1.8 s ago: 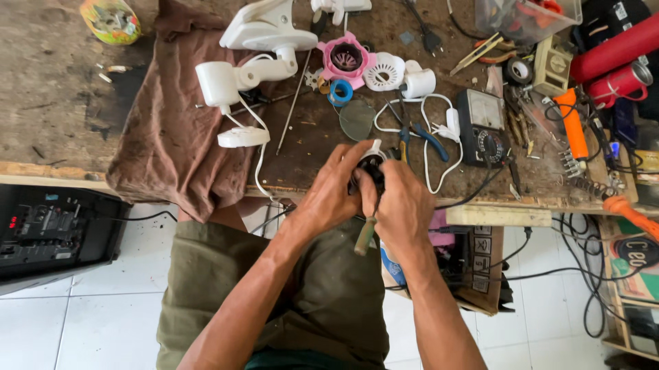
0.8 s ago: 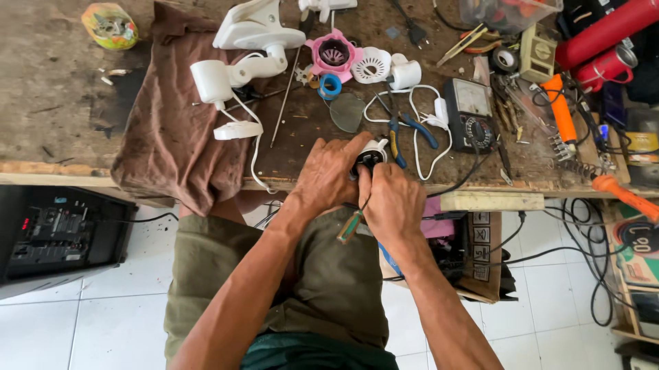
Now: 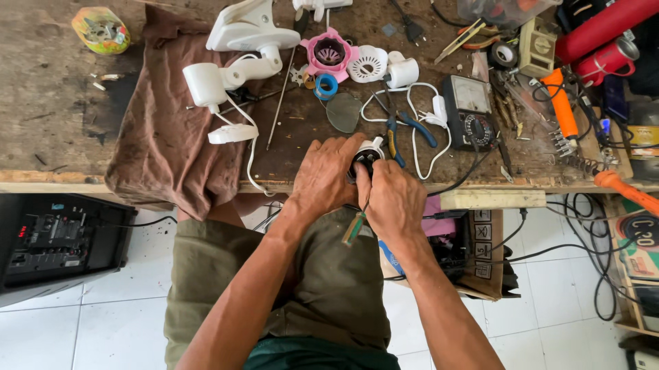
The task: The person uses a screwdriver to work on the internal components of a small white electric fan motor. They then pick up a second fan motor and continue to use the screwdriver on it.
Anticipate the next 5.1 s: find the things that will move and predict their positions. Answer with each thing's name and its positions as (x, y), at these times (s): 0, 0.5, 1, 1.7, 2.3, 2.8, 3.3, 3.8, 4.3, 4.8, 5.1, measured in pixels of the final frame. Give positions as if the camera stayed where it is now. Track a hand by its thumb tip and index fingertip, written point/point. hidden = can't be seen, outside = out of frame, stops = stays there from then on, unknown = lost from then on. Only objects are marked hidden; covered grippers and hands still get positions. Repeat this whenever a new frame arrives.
round white fan motor housing: (368, 159) (372, 161) (359, 157) (344, 174) (308, 164) (392, 182) (424, 214) (436, 215) (441, 216) (419, 201) (421, 207)
green-handled screwdriver: (362, 212) (359, 219) (357, 213) (383, 254) (428, 278) (528, 357) (553, 340) (548, 320) (548, 324) (513, 279) (496, 269)
left hand: (357, 175)/(363, 140) (361, 177)/(360, 154) (352, 177)/(354, 124) (338, 171)/(357, 156) (271, 140)/(320, 138) (373, 163)/(406, 159) (422, 208)/(448, 174) (430, 212)/(452, 171) (435, 208)/(455, 183) (418, 188)/(425, 166) (423, 195)/(429, 173)
right hand: (356, 167)/(376, 176) (358, 170)/(379, 182) (352, 165)/(369, 181) (349, 186)/(351, 197) (378, 210)/(376, 189) (471, 272)/(459, 226) (474, 275)/(473, 264) (483, 261)/(481, 249) (482, 261)/(481, 249) (460, 237)/(456, 228) (455, 235)/(446, 231)

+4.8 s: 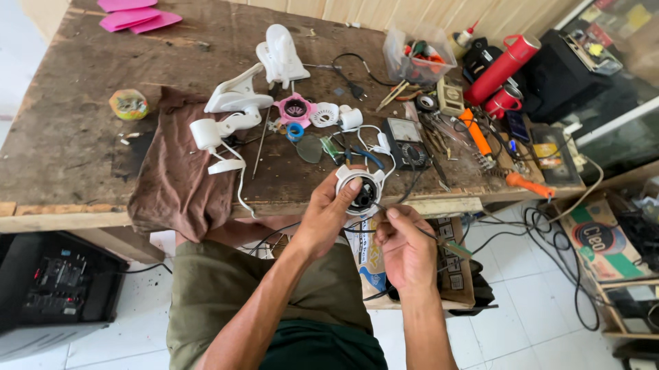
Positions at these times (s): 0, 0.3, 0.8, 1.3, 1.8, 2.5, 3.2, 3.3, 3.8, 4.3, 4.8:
round white fan motor housing: (359, 192) (361, 196) (360, 199) (356, 203) (356, 203) (351, 201) (355, 204) (355, 204) (358, 206) stops
green-handled screwdriver: (429, 235) (423, 236) (425, 240) (419, 237) (407, 244) (405, 246) (408, 248) (413, 251) (423, 254) stops
left hand: (355, 181)/(361, 169) (359, 185)/(364, 173) (359, 188)/(365, 178) (354, 190)/(361, 183) (353, 192)/(359, 184) (345, 191)/(350, 182) (347, 194)/(353, 184) (347, 193)/(354, 185) (351, 193)/(358, 184) (353, 194)/(360, 184) (356, 197)/(361, 186)
right hand: (390, 212)/(387, 208) (391, 216)/(385, 215) (389, 218)/(385, 218) (383, 219)/(379, 219) (382, 221)/(374, 222) (379, 220)/(371, 221) (381, 223)/(372, 224) (382, 225)/(375, 225) (383, 226)/(381, 228) stops

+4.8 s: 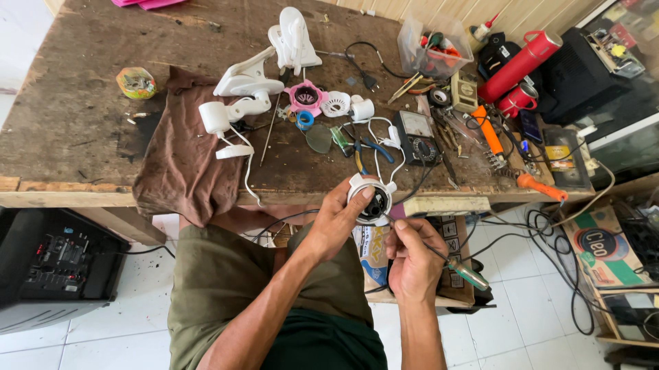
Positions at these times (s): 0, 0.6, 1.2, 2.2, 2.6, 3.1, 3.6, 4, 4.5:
round white fan motor housing: (372, 200) (369, 198) (367, 198) (364, 199) (364, 199) (362, 200) (363, 204) (360, 198) (358, 198)
green-handled screwdriver: (439, 254) (439, 253) (428, 245) (409, 243) (414, 244) (405, 240) (401, 240) (418, 245) (419, 248)
left hand: (369, 189)/(375, 179) (365, 186)/(371, 177) (362, 186)/(368, 179) (361, 187)/(367, 177) (361, 188)/(368, 179) (360, 189)/(365, 182) (366, 189)/(370, 183) (357, 185)/(362, 177) (357, 186)/(361, 177)
right hand: (398, 222)/(396, 225) (395, 220)/(393, 221) (391, 220)/(388, 219) (388, 220)/(380, 223) (390, 219)/(383, 222) (385, 218)/(376, 222) (383, 216)/(374, 224) (389, 220)/(383, 220) (386, 218)/(379, 217)

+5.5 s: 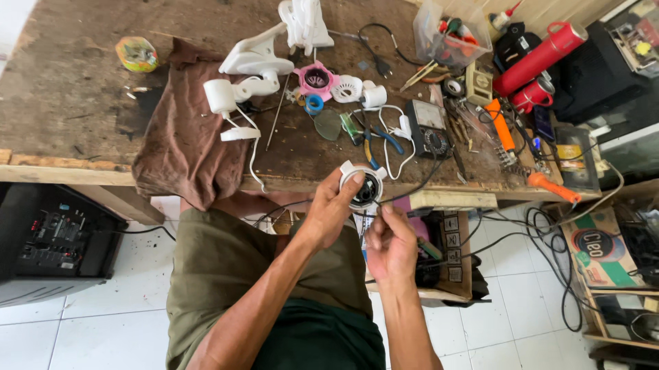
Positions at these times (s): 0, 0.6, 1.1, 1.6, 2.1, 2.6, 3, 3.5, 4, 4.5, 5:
round white fan motor housing: (362, 187) (342, 157) (327, 129) stops
green-handled screwdriver: (410, 232) (384, 195) (388, 168) (380, 165) (376, 163) (366, 161) (383, 168) (360, 173) (368, 183) (375, 181) (379, 187)
left hand: (358, 175)/(364, 167) (338, 145)/(342, 138) (326, 114)/(330, 111) (327, 120)/(328, 113) (325, 120)/(328, 116) stops
right hand: (387, 205)/(383, 211) (364, 172)/(357, 177) (361, 149)/(359, 153) (356, 148)/(356, 152) (353, 148)/(350, 151) (353, 146)/(348, 148) (374, 158)/(379, 142) (372, 157)/(405, 131) (384, 160)/(396, 141) (385, 168)/(399, 144) (379, 172)/(376, 166)

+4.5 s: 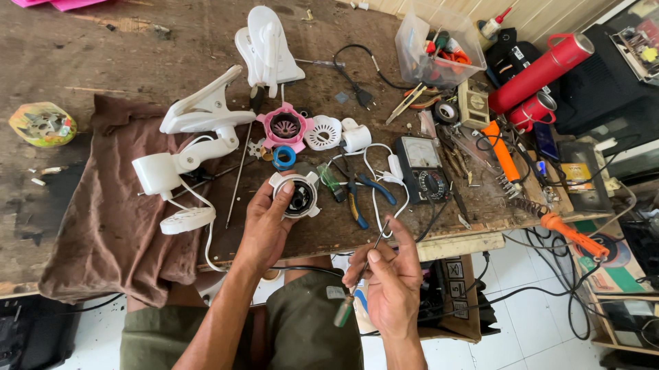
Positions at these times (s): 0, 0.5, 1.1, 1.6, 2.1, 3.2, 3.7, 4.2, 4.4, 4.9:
green-handled screwdriver: (361, 271) (367, 275) (357, 287) (363, 303) (357, 302) hidden (342, 256) (330, 236) (328, 233) (335, 235)
right hand: (373, 254)/(388, 218) (366, 256)/(362, 246) (355, 270)/(355, 273) (365, 282)/(359, 288) (360, 279)/(359, 282) unknown

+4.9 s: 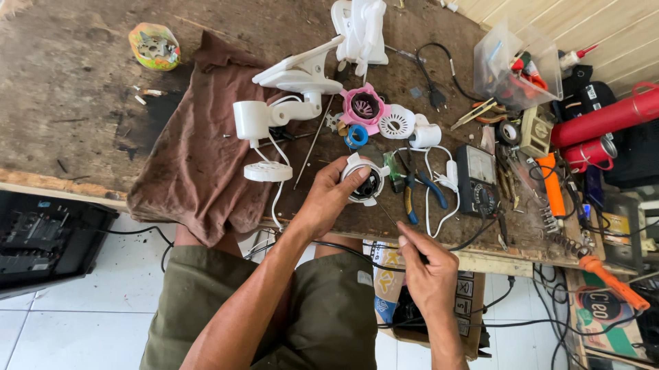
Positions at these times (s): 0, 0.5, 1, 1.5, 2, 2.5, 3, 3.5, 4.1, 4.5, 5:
round white fan motor housing: (364, 179) (365, 178) (365, 180) (366, 181) (366, 181) (374, 192) (368, 185) stops
green-handled screwdriver: (396, 223) (395, 221) (397, 225) (401, 224) (401, 222) (392, 221) (385, 213) (384, 212) (379, 211) stops
left hand: (366, 170)/(372, 165) (365, 168)/(371, 165) (366, 170)/(372, 166) (367, 171)/(373, 166) (368, 172)/(374, 168) (381, 185)/(383, 183) (373, 170)/(372, 163) stops
right hand: (401, 242)/(402, 223) (401, 240)/(401, 222) (402, 243)/(403, 226) (407, 238)/(404, 221) (408, 244)/(406, 226) (400, 239)/(397, 221) (388, 220)/(381, 206) (387, 221)/(382, 210) (382, 216)/(376, 208) stops

